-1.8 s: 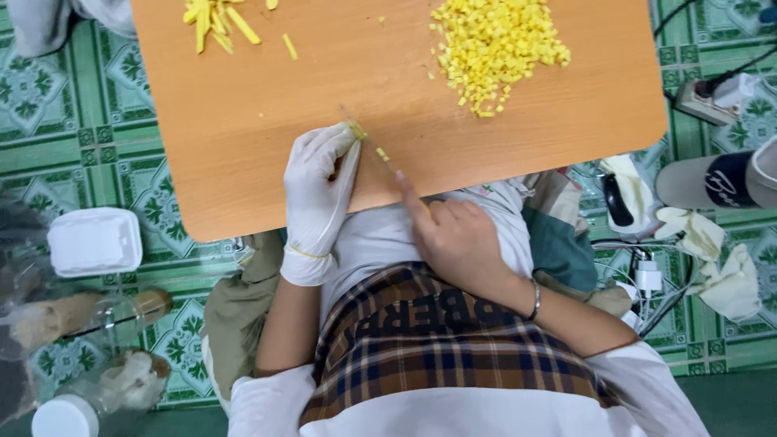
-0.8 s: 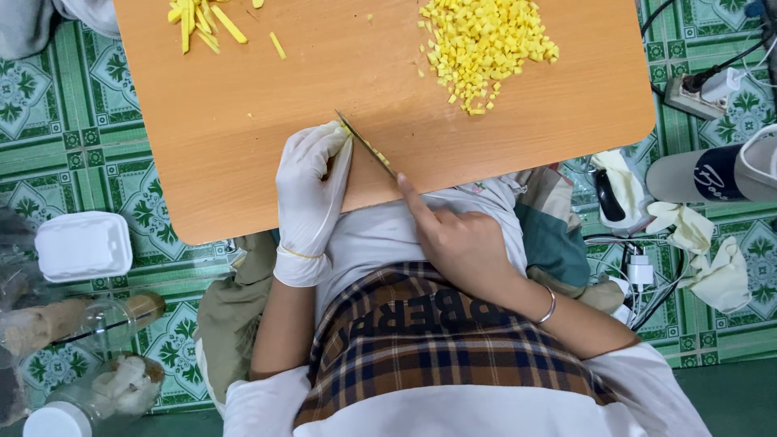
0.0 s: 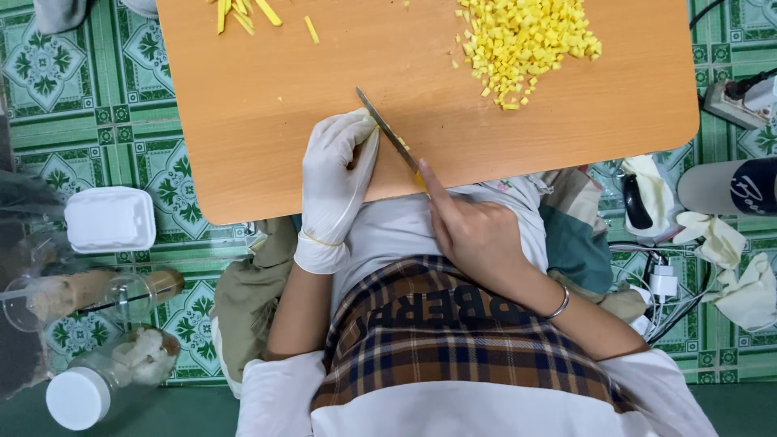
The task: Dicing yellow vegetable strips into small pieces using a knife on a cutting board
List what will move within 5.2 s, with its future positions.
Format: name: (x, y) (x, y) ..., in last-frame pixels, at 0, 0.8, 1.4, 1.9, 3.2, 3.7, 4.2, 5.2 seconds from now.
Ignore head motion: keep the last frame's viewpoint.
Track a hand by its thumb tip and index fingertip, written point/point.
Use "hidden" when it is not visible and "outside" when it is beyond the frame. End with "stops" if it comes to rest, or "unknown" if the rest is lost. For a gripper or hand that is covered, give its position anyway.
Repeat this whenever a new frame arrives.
yellow-handled knife: (407, 157) (405, 143) (416, 150) (401, 154) (407, 158) (452, 120) stops
small bunch of yellow vegetable strips: (371, 124) (374, 108) (367, 122) (362, 127) (365, 126) stops
left hand: (377, 134)/(377, 123) (375, 129)/(377, 119) (371, 131)/(368, 116) (372, 135)/(359, 112) stops
right hand: (436, 202)/(420, 162) (442, 194)/(403, 145) (441, 196)/(424, 154) (431, 199)/(414, 159) (441, 199)/(420, 158) (484, 135)/(473, 118) (493, 137)/(484, 120) (495, 144)/(481, 124)

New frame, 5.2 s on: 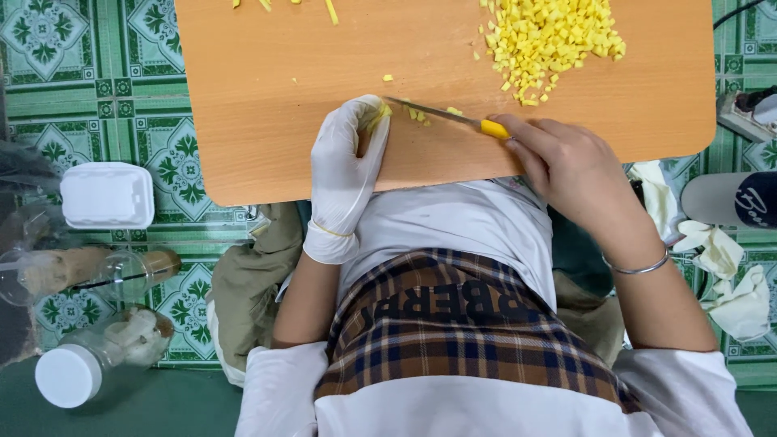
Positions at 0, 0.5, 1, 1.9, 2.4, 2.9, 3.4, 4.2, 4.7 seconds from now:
yellow-handled knife: (474, 123) (471, 147) (492, 118) (418, 143) (406, 137) (414, 138) (409, 145) (417, 139) (409, 143)
right hand: (513, 145)/(500, 124) (501, 182)/(497, 150) (514, 160)/(517, 129) (450, 186)/(434, 152) (443, 177)/(417, 147) (445, 184)/(429, 147) (440, 186)/(422, 154) (445, 184)/(434, 146) (439, 187)/(423, 153)

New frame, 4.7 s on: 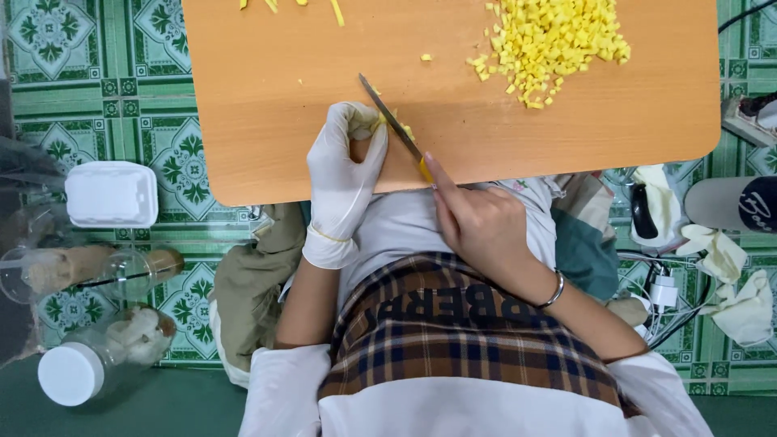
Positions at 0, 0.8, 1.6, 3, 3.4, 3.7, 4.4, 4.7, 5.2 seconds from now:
left hand: (386, 128)/(373, 123) (386, 130)/(374, 128) (383, 127)/(369, 118) (380, 129)/(365, 117) (376, 128)/(362, 116) (377, 129)/(362, 118) (377, 130)/(361, 111) stops
right hand: (441, 191)/(426, 157) (436, 186)/(416, 148) (436, 192)/(420, 157) (438, 197)/(422, 155) (438, 194)/(416, 157) (435, 188)/(406, 151) (434, 198)/(418, 156) (433, 196)/(417, 156) (446, 203)/(411, 158)

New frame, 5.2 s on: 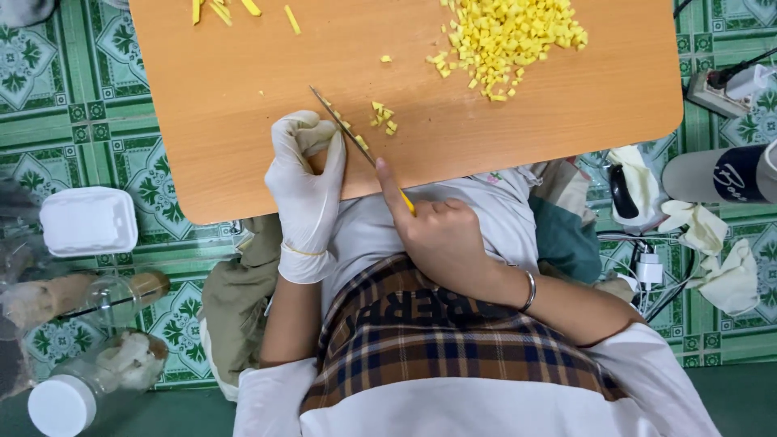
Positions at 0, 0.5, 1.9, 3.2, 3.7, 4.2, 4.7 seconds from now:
yellow-handled knife: (370, 159) (371, 161) (365, 157) (380, 160) (379, 158) (394, 148) (391, 155)
left hand: (341, 137)/(317, 122) (341, 137)/(317, 120) (344, 137)/(321, 125) (332, 139)/(337, 96) (333, 138)/(341, 94) (317, 143)/(294, 77) (335, 144)/(341, 82)
right hand: (416, 204)/(374, 163) (422, 211)/(372, 165) (411, 203)/(368, 158) (411, 195)/(401, 157) (408, 197)/(401, 154) (424, 187)/(417, 147) (419, 189)/(412, 150)

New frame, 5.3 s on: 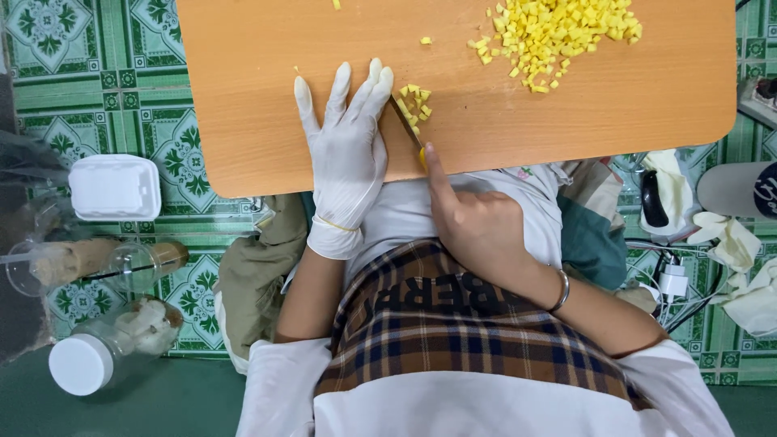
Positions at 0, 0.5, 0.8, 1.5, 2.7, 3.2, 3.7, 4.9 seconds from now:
yellow-handled knife: (416, 143) (428, 131) (396, 157) (576, 29) (572, 92) (591, 80) (627, 56) (654, 34)
pile of diced yellow vegetable: (560, 30) (560, 30) (560, 30) (560, 30) (560, 30) (560, 30) (560, 30) outside
left hand: (369, 122)/(386, 70) (321, 114)/(306, 60) (316, 116)/(286, 66) (379, 139)/(384, 92) (562, 92)/outside (552, 80)/(601, 6) (454, 97)/(481, 24) outside
right hand: (440, 186)/(434, 140) (452, 179)/(449, 134) (429, 191)/(422, 151) (611, 105)/(608, 49) (595, 137)/(598, 95) (623, 117)/(603, 120) (655, 100)/(632, 99) (674, 86)/(650, 85)

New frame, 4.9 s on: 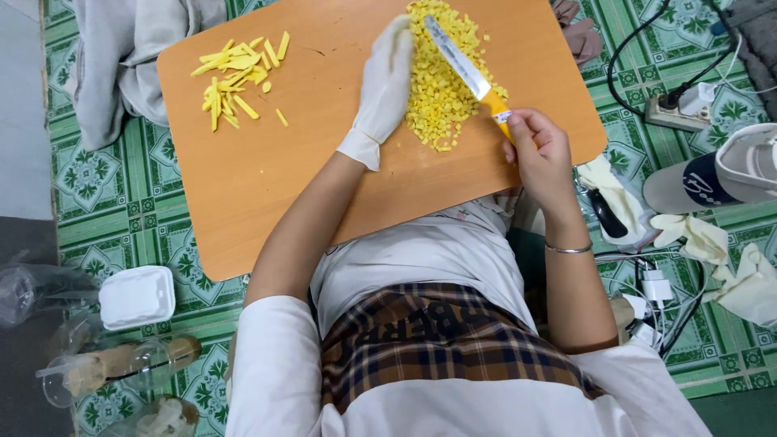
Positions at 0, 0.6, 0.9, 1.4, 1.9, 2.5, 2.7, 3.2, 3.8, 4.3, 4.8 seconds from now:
yellow-handled knife: (484, 91) (549, 65) (549, 64) (550, 64) (546, 68) (543, 70) (542, 70) (543, 71) (544, 71) (540, 67) (535, 68)
pile of diced yellow vegetable: (446, 75) (454, 69) (453, 58) (450, 58) (430, 62) (423, 62) stops
pile of yellow vegetable strips: (238, 76) (238, 76) (238, 76) (238, 76) (238, 76) (238, 76) (238, 76) (238, 76) (238, 76) (232, 63) (247, 62)
left hand: (407, 42)/(406, 21) (471, 137)/(445, 42) (474, 100)/(442, 13) (477, 119)/(475, 28) (499, 72)/(494, 4) (499, 53)/(493, 21) (465, 44)/(481, 19) (491, 56)/(495, 27) (441, 53)/(441, 8) (274, 29)/outside (270, 65)/(266, 45)
right hand: (512, 120)/(500, 123) (566, 103)/(548, 99) (566, 103)/(548, 99) (567, 102)/(549, 98) (562, 105)/(541, 102) (559, 107)/(540, 104) (559, 108)/(538, 103) (557, 107)/(540, 104) (560, 108)/(546, 105) (558, 107)/(543, 102) (554, 106)/(539, 101)

